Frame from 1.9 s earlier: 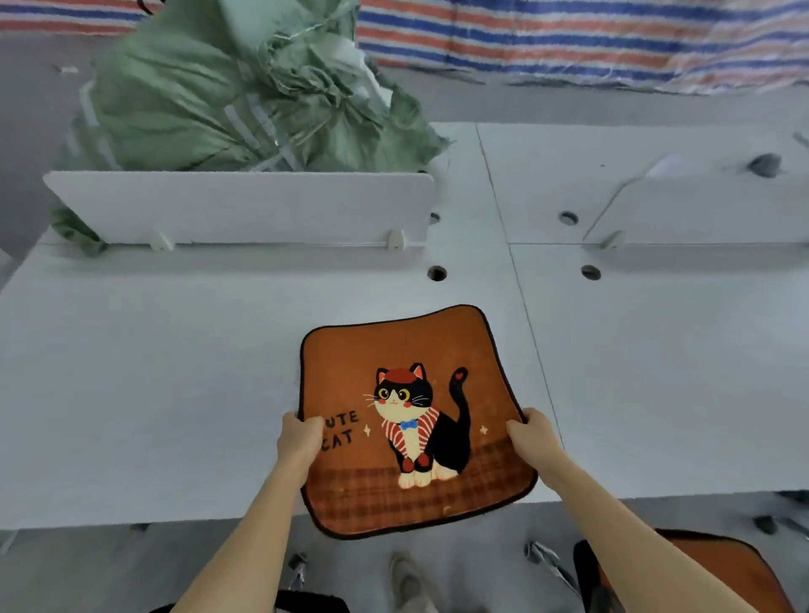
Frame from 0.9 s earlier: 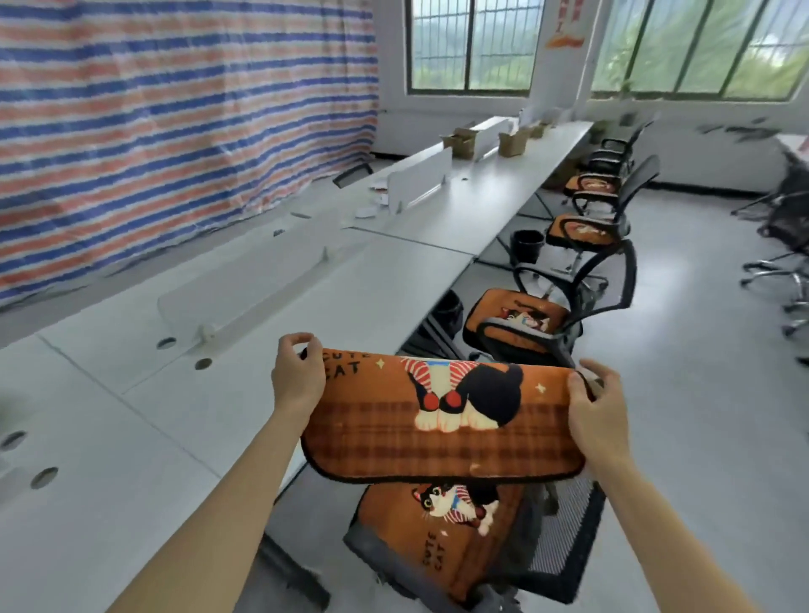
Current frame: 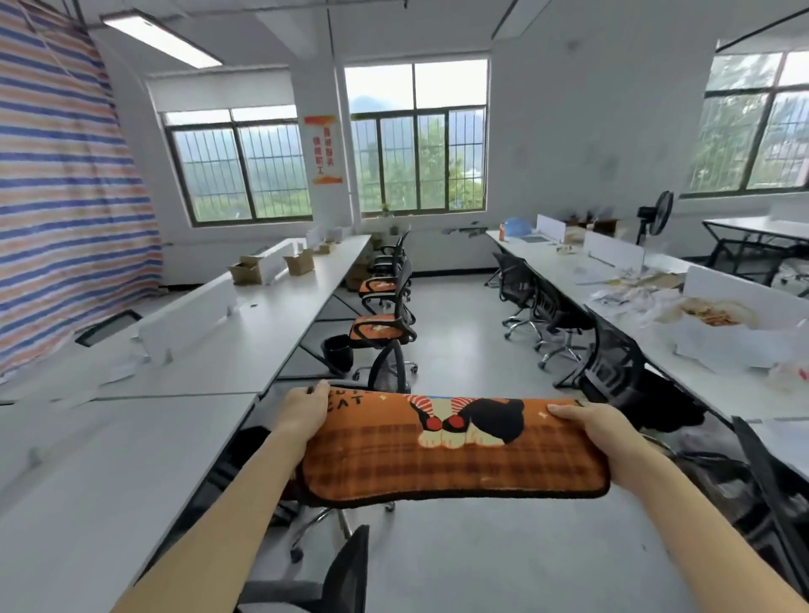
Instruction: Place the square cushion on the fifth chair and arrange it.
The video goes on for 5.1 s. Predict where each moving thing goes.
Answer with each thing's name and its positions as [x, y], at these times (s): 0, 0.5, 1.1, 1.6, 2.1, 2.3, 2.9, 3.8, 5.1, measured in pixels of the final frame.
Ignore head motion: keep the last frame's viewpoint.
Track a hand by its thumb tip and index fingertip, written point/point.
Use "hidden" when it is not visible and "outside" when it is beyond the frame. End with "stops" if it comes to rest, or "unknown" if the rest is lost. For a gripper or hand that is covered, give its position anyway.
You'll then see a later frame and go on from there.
orange square cat cushion: [453, 427] [499, 353] [473, 276] [478, 246] [469, 232] [468, 225] [466, 216] [453, 212] [432, 210]
left hand: [323, 379]/[324, 393] [407, 329]/[406, 336] [406, 251]/[409, 266] [426, 227]/[427, 238] [426, 217]/[428, 227] [429, 212]/[429, 221] [435, 204]/[435, 210] [428, 204]/[429, 210] [413, 204]/[414, 209]
right hand: [544, 413]/[548, 422] [577, 312]/[574, 329] [540, 245]/[538, 259] [526, 223]/[524, 235] [505, 213]/[506, 222] [504, 206]/[504, 214] [496, 203]/[495, 209] [476, 202]/[476, 207] [450, 202]/[449, 206]

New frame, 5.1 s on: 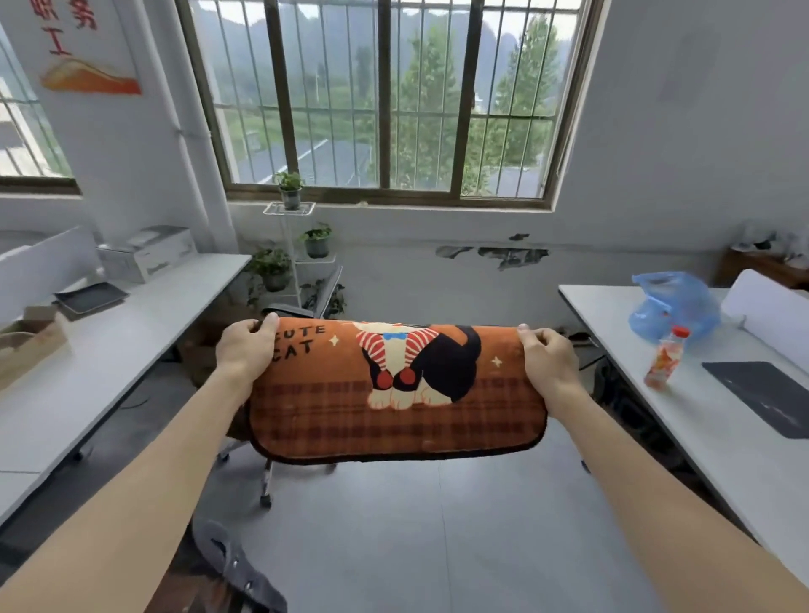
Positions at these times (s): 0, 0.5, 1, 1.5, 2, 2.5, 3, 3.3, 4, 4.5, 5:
orange square cat cushion: [398, 369] [367, 284] [283, 256] [251, 305] [249, 332] [268, 370] stops
left hand: [273, 312]/[275, 344] [285, 259]/[291, 276] [210, 251]/[219, 264] [196, 331]/[208, 336] [206, 362]/[207, 375] [249, 404]/[251, 413] [247, 403]/[247, 408] [247, 405]/[247, 411] [246, 405]/[243, 410] [251, 405]/[235, 406] [225, 377]/[207, 380]
right hand: [524, 323]/[518, 346] [436, 247]/[434, 263] [332, 225]/[334, 236] [272, 268]/[280, 276] [259, 300]/[260, 304] [286, 339]/[291, 341] [285, 340]/[288, 341] [282, 340]/[285, 341] [282, 340]/[285, 341] [289, 348]/[277, 344] [236, 350]/[228, 347]

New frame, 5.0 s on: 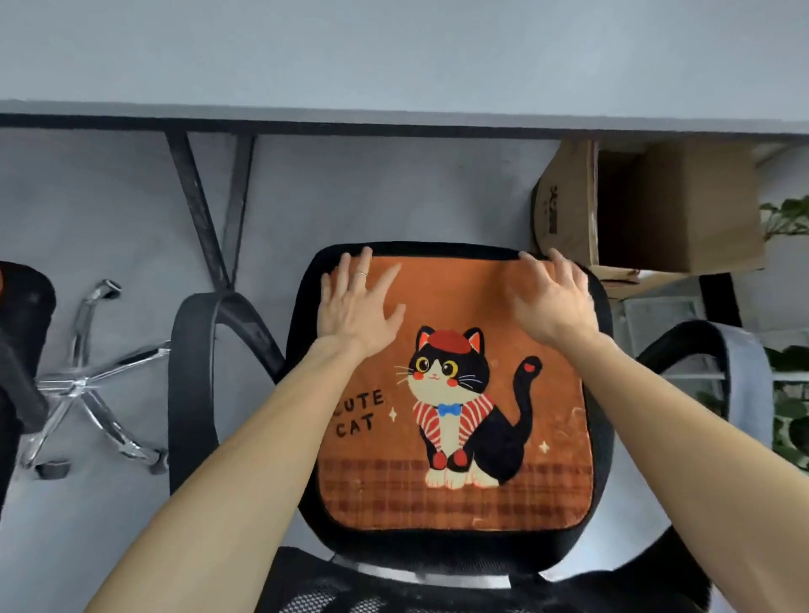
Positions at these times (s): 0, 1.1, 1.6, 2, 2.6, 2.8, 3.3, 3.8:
left hand: [401, 302]/[392, 260] [418, 534]/[405, 433] [431, 540]/[412, 432] [388, 419]/[362, 380] [322, 390]/[311, 377] [323, 383]/[314, 369] [320, 380]/[313, 360] [380, 420]/[364, 374]
right hand: [511, 291]/[526, 257] [479, 518]/[537, 446] [482, 507]/[533, 436] [545, 426]/[577, 406] [592, 418]/[594, 417] [593, 408]/[594, 407] [592, 408]/[593, 409] [550, 430]/[562, 383]

